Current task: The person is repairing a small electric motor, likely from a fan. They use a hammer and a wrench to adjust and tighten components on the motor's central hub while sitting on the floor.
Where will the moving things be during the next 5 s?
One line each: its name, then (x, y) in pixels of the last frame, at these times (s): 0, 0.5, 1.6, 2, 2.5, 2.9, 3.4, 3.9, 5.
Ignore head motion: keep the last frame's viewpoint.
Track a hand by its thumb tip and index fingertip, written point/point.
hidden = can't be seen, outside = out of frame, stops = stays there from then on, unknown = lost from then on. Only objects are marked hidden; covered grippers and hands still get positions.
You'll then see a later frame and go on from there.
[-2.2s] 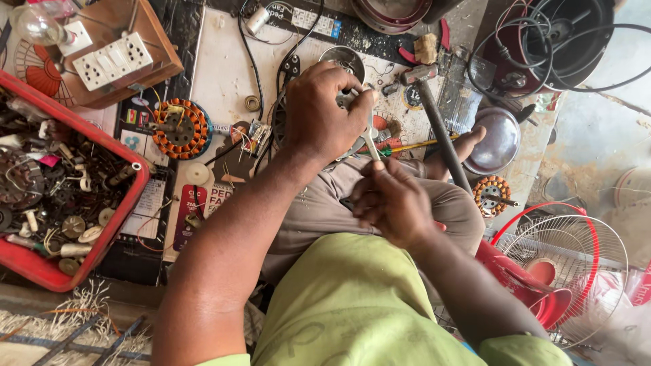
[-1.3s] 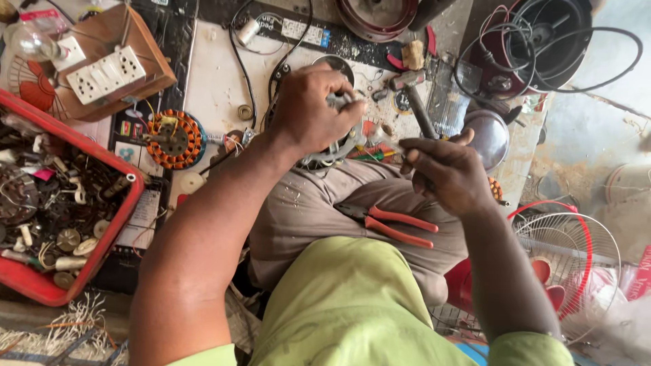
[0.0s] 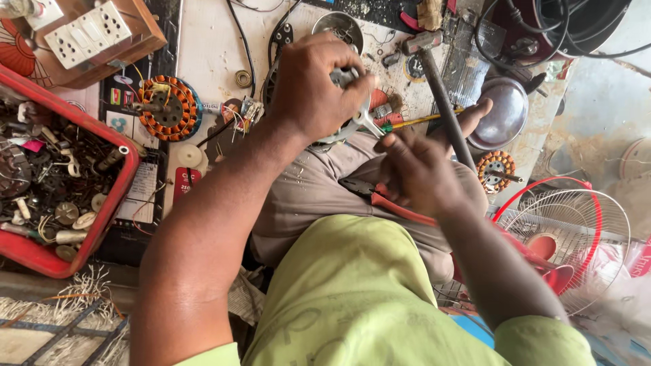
silver combination wrench: (384, 137) (356, 163) (385, 132) (359, 165) (403, 118) (398, 120) (354, 149) (405, 125) (376, 128)
left hand: (371, 76)/(356, 76) (368, 59)/(349, 64) (374, 74)/(361, 68) (373, 73)/(362, 67) (376, 83)/(364, 75) (377, 82)/(368, 74) (375, 67)/(359, 70) (376, 88)/(365, 80) (365, 55)/(351, 63)
right hand: (389, 138)/(380, 156) (350, 172)/(334, 174) (391, 137)/(383, 149) (361, 165)/(345, 172) (414, 120)/(410, 114) (409, 121)/(413, 126) (368, 150)/(344, 163) (413, 127)/(406, 120) (382, 133)/(364, 150)

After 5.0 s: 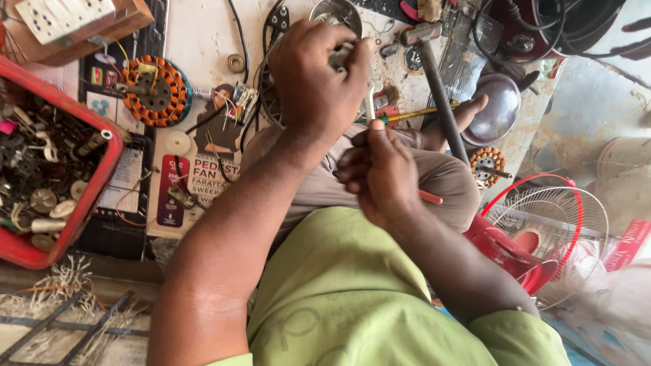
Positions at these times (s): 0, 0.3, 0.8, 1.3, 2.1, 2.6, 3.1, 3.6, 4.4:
silver combination wrench: (372, 117) (364, 125) (394, 106) (394, 115) (388, 116) (369, 137) (430, 101) (353, 138) (398, 95)
round metal electric motor: (315, 81) (316, 78) (325, 81) (321, 81) (317, 79) (311, 85) (331, 67) (322, 81) (323, 80)
left hand: (365, 38)/(350, 46) (355, 35)/(339, 41) (366, 55)/(353, 47) (370, 58)/(360, 55) (372, 57)/(361, 58) (372, 57)/(358, 59) (381, 76)/(346, 4) (376, 75)/(332, 30) (373, 53)/(341, 46)
right hand: (379, 122)/(359, 139) (367, 116)/(346, 128) (403, 108)/(393, 110) (394, 110)/(390, 123) (394, 121)/(388, 136) (366, 141)/(351, 144) (442, 74)/(418, 68) (356, 135)/(340, 127) (401, 99)/(394, 88)

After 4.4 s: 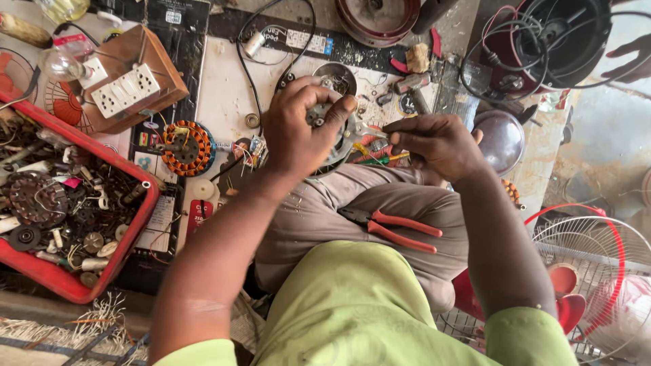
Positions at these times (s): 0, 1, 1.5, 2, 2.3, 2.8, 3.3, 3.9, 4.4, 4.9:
silver combination wrench: (390, 137) (336, 176) (386, 156) (377, 156) (348, 157) (387, 159) (385, 156) (380, 172) (348, 173) (389, 158)
left hand: (357, 106)/(332, 102) (352, 101)/(337, 101) (356, 115)/(345, 110) (357, 111)/(345, 111) (354, 101)/(340, 105) (360, 114)/(349, 110) (363, 117)/(353, 113) (359, 108)/(345, 109) (350, 92)/(336, 94) (358, 102)/(344, 102)
right hand: (392, 141)/(386, 132) (346, 165)/(329, 176) (386, 156)/(379, 150) (373, 156)/(379, 167) (354, 157)/(332, 175) (390, 164)/(386, 158) (389, 159)/(389, 164) (382, 164)/(376, 175) (357, 156)/(331, 164) (400, 159)/(390, 159)

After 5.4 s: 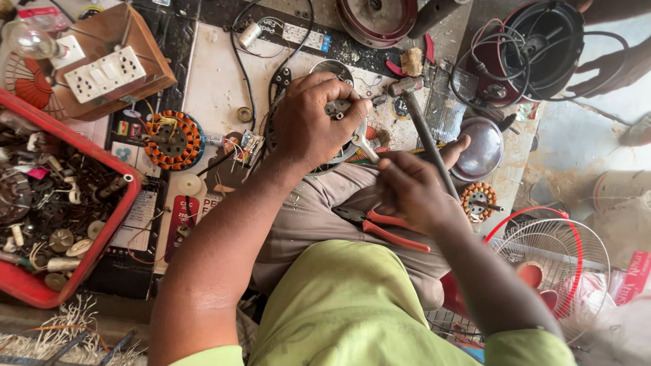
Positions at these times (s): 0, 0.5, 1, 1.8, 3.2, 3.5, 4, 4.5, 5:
silver combination wrench: (378, 161) (375, 172) (351, 149) (373, 158) (359, 184) (356, 194) (342, 201) (337, 184) (345, 174)
left hand: (364, 104)/(350, 104) (367, 112)/(351, 106) (358, 100)/(343, 97) (359, 119)/(348, 108) (365, 130)/(354, 115) (368, 131)/(359, 101) (368, 134)/(350, 116) (365, 120)/(347, 106) (357, 111)/(337, 96)
right hand: (382, 160)/(375, 166) (387, 166)/(379, 168) (351, 155)/(317, 161) (379, 162)/(372, 152) (359, 178)/(343, 188) (336, 211)/(332, 204) (306, 225)/(307, 207) (284, 197)/(286, 184) (326, 180)/(316, 177)

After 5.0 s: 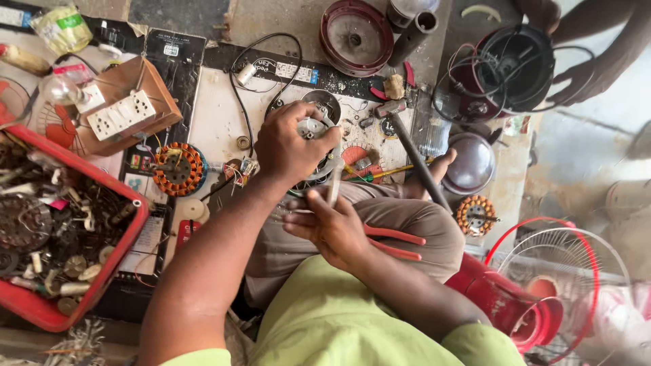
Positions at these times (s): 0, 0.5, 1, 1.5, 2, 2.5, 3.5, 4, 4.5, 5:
silver combination wrench: (334, 188) (361, 183) (360, 181) (365, 177) (370, 174) (373, 188) (365, 194) (349, 193) (339, 193) (338, 194)
left hand: (337, 129)/(318, 117) (342, 135)/(322, 125) (347, 139)/(324, 125) (352, 137)/(326, 125) (368, 153)/(335, 112) (363, 137)/(348, 114) (364, 140)/(351, 113) (361, 139)/(345, 121) stops
right hand: (316, 195)/(307, 193) (367, 187)/(360, 192) (364, 181)/(359, 191) (367, 179)/(367, 187) (371, 174)/(371, 187) (376, 168)/(367, 194) (373, 175)/(362, 200) (344, 205)/(336, 200) (327, 202)/(324, 202) (319, 209)/(320, 210)

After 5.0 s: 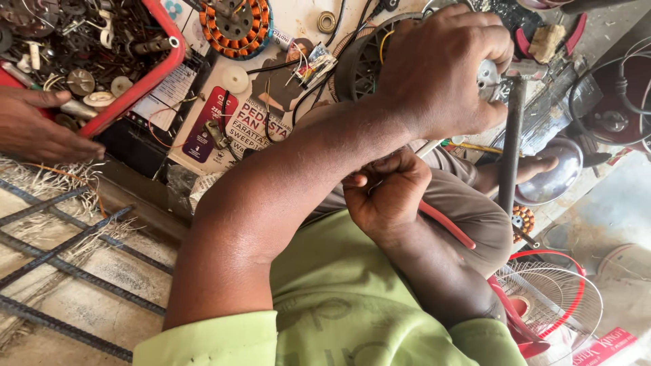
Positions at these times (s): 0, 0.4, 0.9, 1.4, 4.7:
silver combination wrench: (419, 155) (419, 141) (458, 174) (472, 167) (441, 203)
round metal electric motor: (417, 71) (421, 70) (426, 77) (433, 79) (425, 90)
left hand: (498, 103)/(492, 72) (494, 93)/(494, 51) (475, 108)/(478, 49) (467, 122)/outside (491, 87)/(459, 7)
right hand: (386, 159)/(388, 161) (396, 126)/(376, 126) (420, 169)/(413, 148) (465, 169)/(459, 163) (442, 215)/(434, 203)

